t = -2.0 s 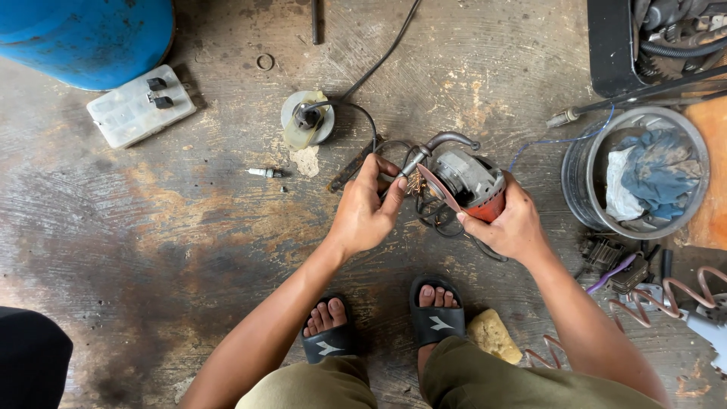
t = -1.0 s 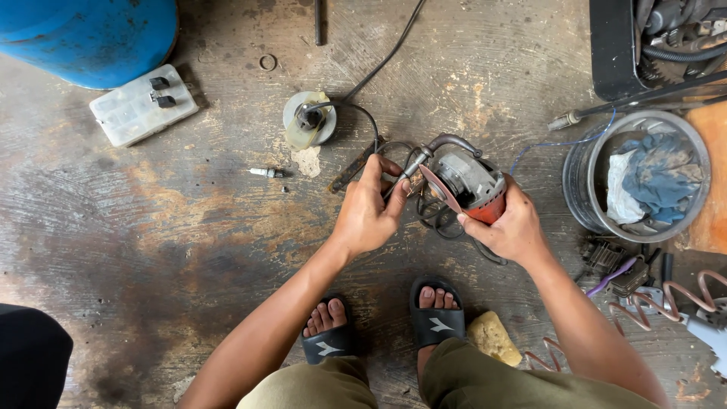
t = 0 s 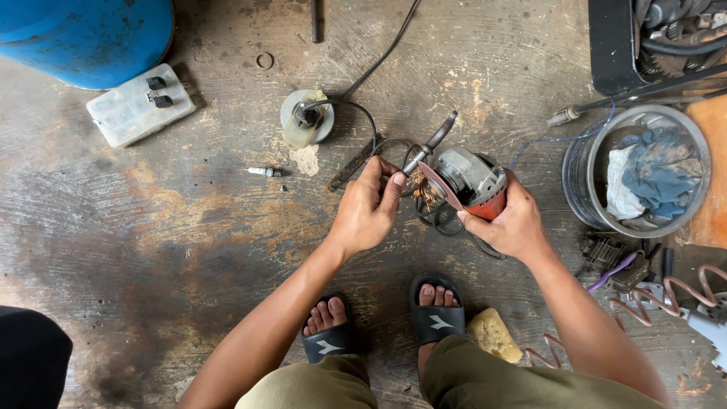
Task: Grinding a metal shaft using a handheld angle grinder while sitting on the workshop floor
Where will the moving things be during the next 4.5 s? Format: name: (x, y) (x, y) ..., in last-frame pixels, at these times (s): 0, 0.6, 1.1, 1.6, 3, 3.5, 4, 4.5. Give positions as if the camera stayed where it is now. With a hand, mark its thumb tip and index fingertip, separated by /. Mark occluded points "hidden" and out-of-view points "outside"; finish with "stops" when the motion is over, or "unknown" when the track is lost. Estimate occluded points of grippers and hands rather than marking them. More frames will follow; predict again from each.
red and grey angle grinder: (474, 184) (472, 185) (477, 188) (474, 186) (504, 178) (503, 179) (505, 176) (499, 186)
metal shaft with curved lever end: (421, 155) (422, 153) (419, 149) (419, 149) (415, 139) (416, 138) (415, 139) (425, 149)
left hand: (400, 176)/(401, 181) (397, 174)/(399, 184) (391, 171)/(399, 183) (390, 169)/(401, 184) (398, 175)/(419, 194) (397, 175)/(418, 194) (398, 176)/(419, 194) (390, 172)/(409, 198)
right hand: (456, 220)/(484, 178) (459, 222)/(485, 179) (461, 221)/(489, 180) (458, 220)/(484, 180) (490, 209)/(505, 175) (488, 210)/(503, 174) (488, 210)/(509, 159) (473, 219)/(506, 174)

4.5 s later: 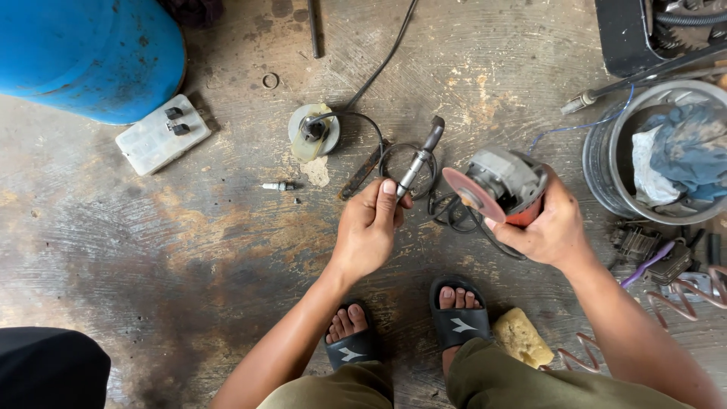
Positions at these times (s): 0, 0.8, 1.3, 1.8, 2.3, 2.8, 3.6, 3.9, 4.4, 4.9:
red and grey angle grinder: (508, 190) (487, 195) stops
right hand: (482, 225)/(515, 176) (470, 229)/(498, 177) stops

